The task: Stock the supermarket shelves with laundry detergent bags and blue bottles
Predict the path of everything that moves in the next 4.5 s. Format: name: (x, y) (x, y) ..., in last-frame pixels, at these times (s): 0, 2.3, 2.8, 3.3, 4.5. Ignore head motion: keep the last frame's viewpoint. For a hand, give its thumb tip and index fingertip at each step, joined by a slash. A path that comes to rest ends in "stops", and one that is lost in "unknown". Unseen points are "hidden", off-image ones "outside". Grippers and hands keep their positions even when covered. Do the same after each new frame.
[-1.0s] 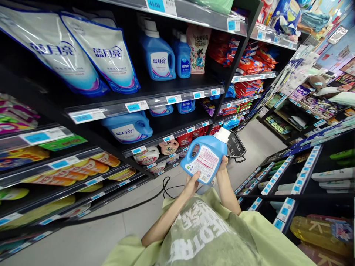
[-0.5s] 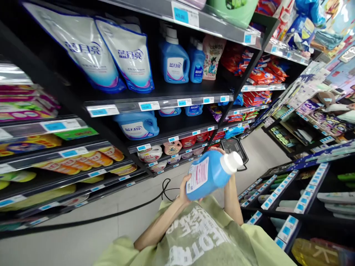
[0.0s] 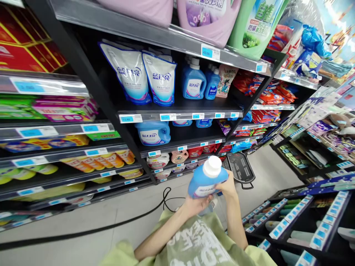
blue detergent bottle with white cap: (206, 180) (201, 92) (196, 90) (196, 95) (196, 95)
left hand: (202, 186)/(208, 187) (182, 159)/(183, 154) (180, 161)/(182, 155) (182, 170)/(184, 163) (215, 180)/(219, 179)
right hand: (212, 184)/(216, 174) (216, 82)/(218, 89) (210, 78)/(210, 85) (212, 93)/(211, 93) (236, 200)/(237, 205)

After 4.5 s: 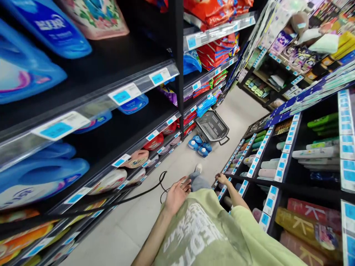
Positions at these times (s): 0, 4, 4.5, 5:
blue detergent bottle with white cap: (202, 151) hidden (212, 161) (206, 138)

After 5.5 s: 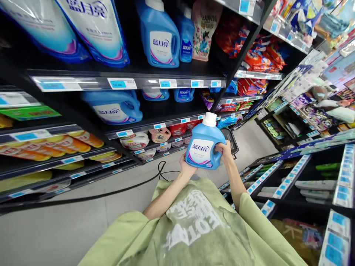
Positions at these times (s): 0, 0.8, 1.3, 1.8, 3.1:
blue detergent bottle with white cap: (204, 146) (197, 151) (198, 151) (196, 154) (179, 158)
left hand: (188, 152)/(193, 148) (180, 153)/(184, 149) unknown
right hand: (216, 146)/(224, 149) (207, 152)/(216, 155) (208, 153)/(217, 157) (205, 156)/(214, 160) (170, 177)/(174, 163)

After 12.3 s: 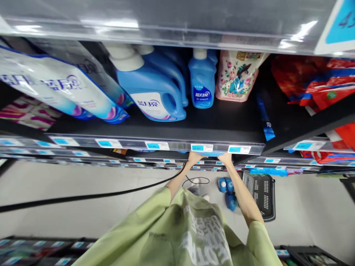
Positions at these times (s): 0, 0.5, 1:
right hand: (216, 152)/(217, 152) (225, 148)/(223, 146) (212, 153)/(222, 143)

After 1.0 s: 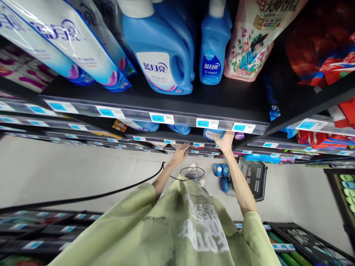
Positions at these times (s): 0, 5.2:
blue detergent bottle with white cap: (214, 135) (220, 123)
left hand: (186, 152)/(192, 145) (209, 199)/(213, 200)
right hand: (214, 135)/(224, 126) (208, 229)/(206, 231)

